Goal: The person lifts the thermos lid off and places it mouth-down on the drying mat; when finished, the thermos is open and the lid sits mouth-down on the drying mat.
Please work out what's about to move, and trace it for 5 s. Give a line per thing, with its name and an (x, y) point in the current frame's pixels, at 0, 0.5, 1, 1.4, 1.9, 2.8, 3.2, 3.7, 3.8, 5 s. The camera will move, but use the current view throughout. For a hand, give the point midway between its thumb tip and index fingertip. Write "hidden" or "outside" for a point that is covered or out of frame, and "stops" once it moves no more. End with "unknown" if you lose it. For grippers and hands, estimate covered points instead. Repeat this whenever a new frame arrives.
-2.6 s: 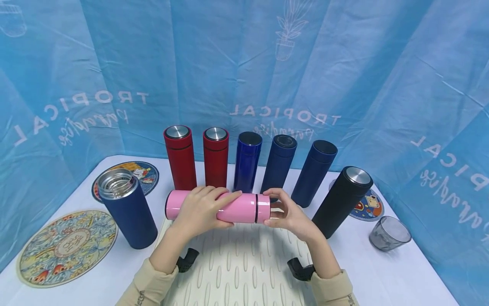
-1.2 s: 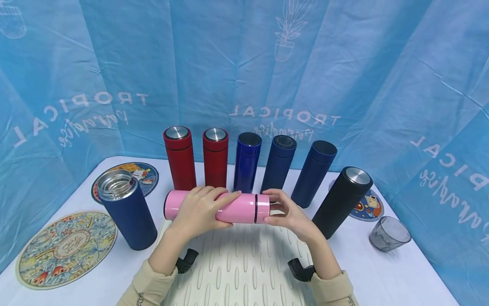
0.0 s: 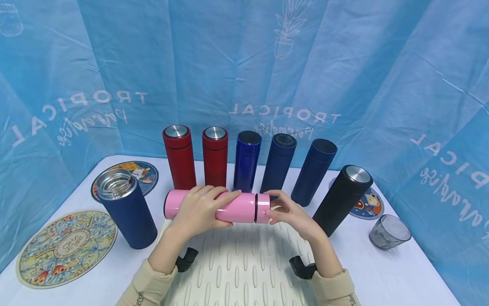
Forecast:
pink thermos body: (210, 206) (209, 205) (209, 205) (210, 205) (210, 206) (210, 206) (210, 206) (210, 206) (210, 206) (207, 185)
pink thermos lid: (264, 208) (264, 207) (264, 209) (264, 208) (265, 208) (265, 207) (266, 209) (267, 210) (267, 210) (276, 205)

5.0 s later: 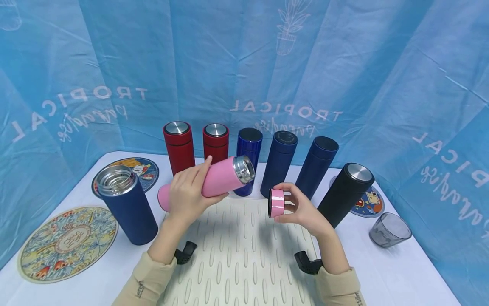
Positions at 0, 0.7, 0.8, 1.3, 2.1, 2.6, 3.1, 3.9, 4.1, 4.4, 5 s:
pink thermos body: (208, 182) (167, 161) (163, 163) (156, 169) (149, 173) stops
pink thermos lid: (277, 203) (274, 204) (273, 204) (271, 205) (270, 206) (266, 205) (239, 204) (212, 209) stops
left hand: (215, 177) (165, 160) (162, 161) (152, 164) (146, 168) stops
right hand: (269, 202) (266, 203) (265, 203) (264, 204) (263, 205) (258, 204) (231, 202) (204, 207) (201, 208) (202, 209) (210, 201)

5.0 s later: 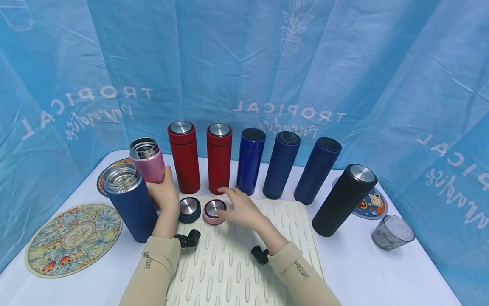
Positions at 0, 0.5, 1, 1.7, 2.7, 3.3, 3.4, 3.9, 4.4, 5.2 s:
red thermos body: (186, 164) (186, 164) (186, 164) (186, 164) (186, 164) (186, 164) (186, 164) (185, 161) (187, 160) (198, 165)
red thermos lid: (181, 131) (181, 131) (181, 131) (181, 131) (181, 131) (181, 131) (181, 131) (181, 131) (183, 132) (206, 145)
left hand: (151, 169) (151, 169) (152, 169) (151, 168) (179, 156) (179, 151) (179, 152) (181, 154) (184, 152) (195, 160)
right hand: (213, 200) (248, 191) (280, 193) (285, 199) unknown

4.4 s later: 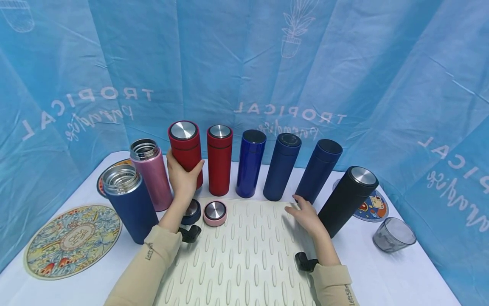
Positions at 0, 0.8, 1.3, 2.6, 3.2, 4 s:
red thermos body: (187, 162) (198, 167) (206, 172) (214, 190) stops
red thermos lid: (183, 133) (206, 147) (229, 164) (268, 194) stops
left hand: (184, 154) (196, 161) (205, 169) (233, 191) (232, 193) (230, 194)
right hand: (284, 201) (284, 200) (282, 197) (263, 183) (262, 189) (256, 197)

